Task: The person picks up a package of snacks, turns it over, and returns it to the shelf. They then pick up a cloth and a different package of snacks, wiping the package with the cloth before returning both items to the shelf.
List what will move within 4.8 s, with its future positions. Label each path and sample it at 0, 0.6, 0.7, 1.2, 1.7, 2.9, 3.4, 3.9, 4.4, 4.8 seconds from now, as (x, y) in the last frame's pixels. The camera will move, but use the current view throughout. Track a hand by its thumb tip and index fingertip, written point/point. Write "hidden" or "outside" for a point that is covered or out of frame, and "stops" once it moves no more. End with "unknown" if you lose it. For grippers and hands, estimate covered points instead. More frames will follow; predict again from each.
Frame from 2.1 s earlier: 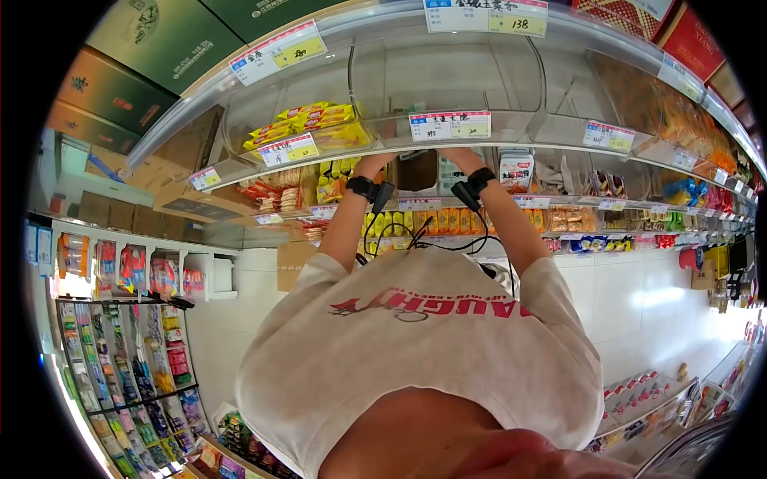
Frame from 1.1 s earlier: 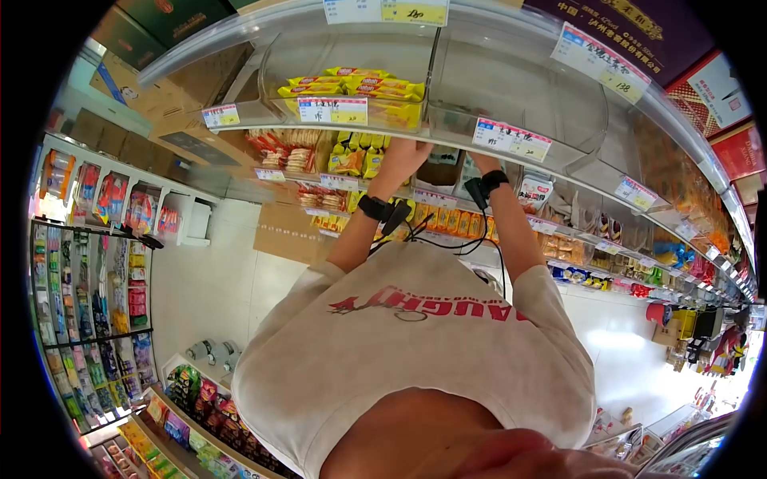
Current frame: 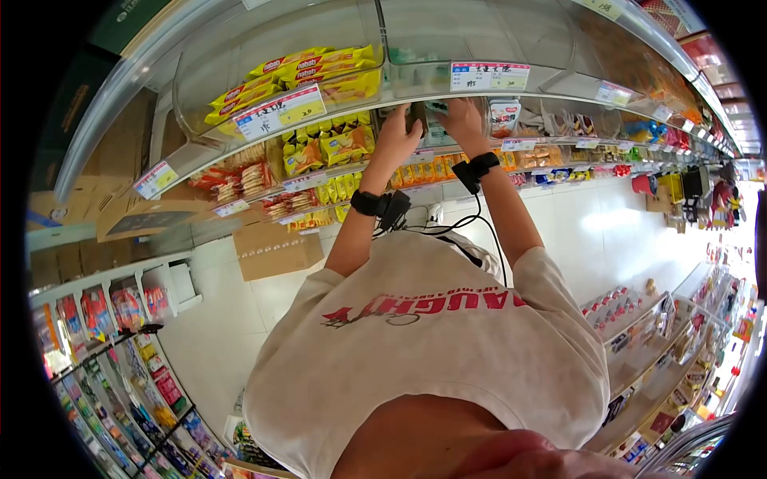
stack of green and white snack packets: (436, 120) (448, 118) (440, 131) (522, 158) (564, 168) (399, 171) (433, 152) (473, 150) (494, 153) (516, 172)
left hand: (420, 121)/(409, 100) (429, 123)/(444, 134) (437, 123)/(450, 128) (515, 170)/(506, 179) (555, 167)/(541, 179) (387, 152)/(398, 155) (421, 125)/(432, 125) (448, 121)/(461, 117) (488, 139)/(485, 140) (512, 167)/(508, 159)
right hand: (438, 116)/(442, 96) (458, 141)/(461, 133) (465, 162)/(466, 151) (530, 148)/(518, 151) (572, 165)/(561, 162) (451, 125)/(448, 112) (489, 162)/(479, 143) (494, 195)/(484, 184) (507, 150)/(505, 138) (528, 140)/(519, 141)

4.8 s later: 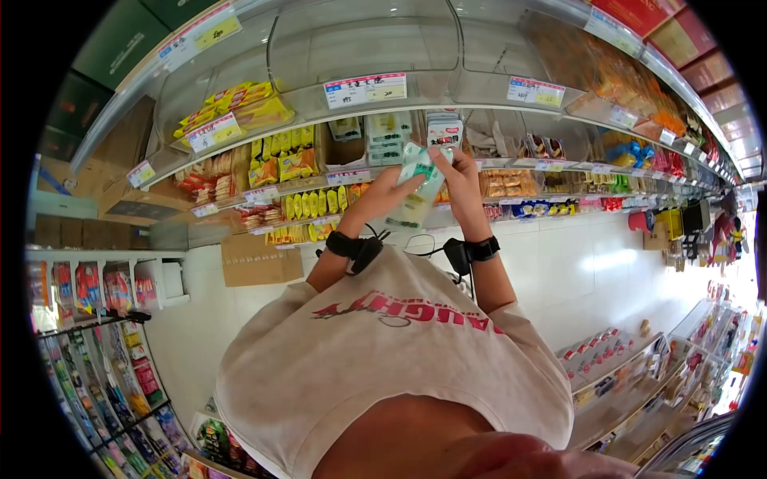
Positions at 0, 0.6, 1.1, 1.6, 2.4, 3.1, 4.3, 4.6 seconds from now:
stack of green and white snack packets: (417, 183) (418, 195) (410, 194) (431, 196) (398, 222) (311, 238) (308, 213) (307, 207)
left hand: (423, 180)/(426, 174) (426, 175)/(428, 183) (415, 163)/(416, 182) (431, 164)/(433, 190) (384, 189)/(392, 210) (305, 240)/(324, 219) (301, 204)/(319, 212) (291, 199)/(319, 204)
right hand: (436, 151)/(430, 154) (441, 161)/(432, 172) (439, 163)/(430, 168) (458, 172)/(452, 175) (410, 203)/(404, 197) (316, 193)/(309, 192) (353, 158)/(354, 147) (382, 156)/(381, 132)

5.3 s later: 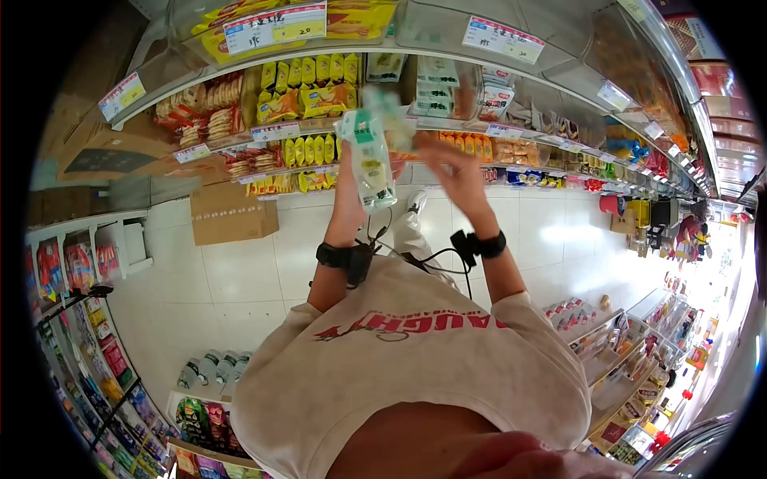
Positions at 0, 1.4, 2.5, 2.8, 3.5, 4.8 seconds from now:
stack of green and white snack packets: (369, 159) (348, 150) (353, 144) (359, 148) (353, 142) (377, 132)
left hand: (343, 142)/(380, 139) (331, 141)/(363, 133) (353, 125)/(363, 123) (351, 120)/(369, 124) (356, 127)/(364, 122) (384, 130)/(377, 112)
right hand: (427, 159)/(423, 148) (396, 184)/(386, 174) (430, 96)/(427, 86) (456, 102)/(460, 98) (437, 98)/(438, 76) (405, 162)/(407, 132)

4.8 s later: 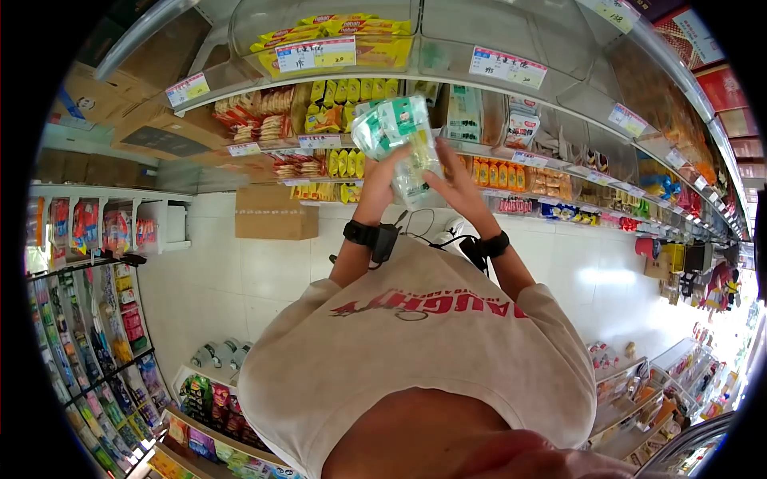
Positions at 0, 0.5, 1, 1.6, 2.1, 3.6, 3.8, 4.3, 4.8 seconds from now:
stack of green and white snack packets: (401, 148) (390, 143) (434, 137) (443, 149) (464, 153) (459, 147) (449, 135) (431, 107) (435, 91)
left hand: (406, 147)/(403, 131) (400, 148)/(385, 128) (422, 128)/(422, 114) (438, 138)/(463, 113) (466, 148)/(486, 135) (487, 144)/(475, 127) (477, 158)/(476, 131) (433, 123)/(443, 107) (433, 93)/(430, 75)
right hand: (424, 177)/(430, 151) (405, 186)/(417, 169) (444, 184)/(457, 161) (483, 192)/(480, 169) (499, 197)/(501, 183) (468, 193)/(470, 178) (466, 147)/(466, 126) (440, 106)/(433, 86) (437, 106)/(443, 80)

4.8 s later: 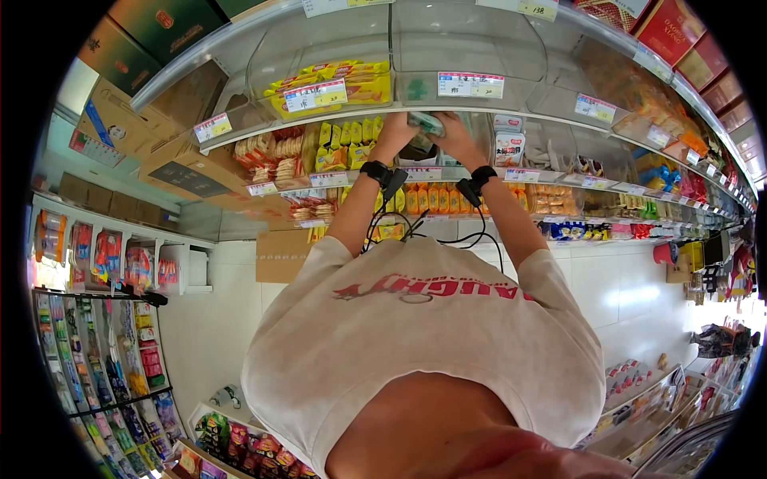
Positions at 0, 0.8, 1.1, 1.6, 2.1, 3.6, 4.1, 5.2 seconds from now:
green and white snack packet: hidden hidden (456, 140) (456, 140) (456, 140) (455, 137) (462, 135) (487, 152)
left hand: (421, 125)/(418, 109) (431, 154)/(430, 145) (447, 155)/(432, 135) (427, 117)/(420, 117) (446, 155)/(442, 155) (444, 154)/(445, 154) (464, 148)/(449, 137) (475, 151)/(470, 151)
right hand: (428, 137)/(429, 113) (428, 118)/(438, 107) (465, 139)/(465, 130) (544, 186)/(538, 180) (492, 175)/(491, 162) (445, 161)/(452, 142) (461, 163)/(465, 147) (499, 163)/(497, 160)

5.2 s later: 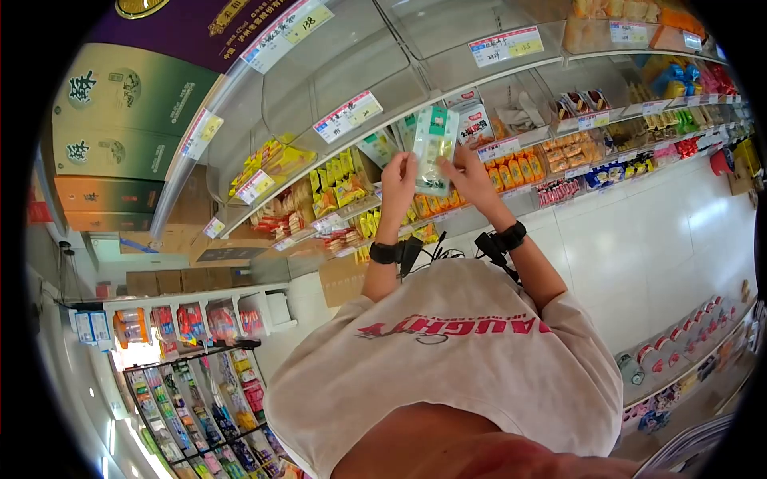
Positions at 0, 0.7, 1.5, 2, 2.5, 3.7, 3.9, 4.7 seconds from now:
green and white snack packet: (434, 150) (398, 199) (352, 207) (339, 206) (340, 212) (355, 200) (353, 200) (349, 217)
green and white snack packet: hidden (416, 142) (416, 142) (416, 142) (413, 135) (381, 169) (359, 190) (355, 209)
left hand: (416, 158)/(416, 157) (398, 192)/(407, 190) (346, 212)/(368, 198) (347, 209)/(359, 203) (348, 214)/(356, 208) (354, 188)/(365, 182) (360, 187)/(368, 179) (352, 210)/(363, 206)
right hand: (439, 162)/(442, 156) (433, 193)/(432, 186) (366, 226)/(366, 209) (380, 189)/(384, 181) (416, 157)/(423, 125) (396, 180)/(395, 159) (382, 205)/(379, 185) (416, 154)/(426, 129)

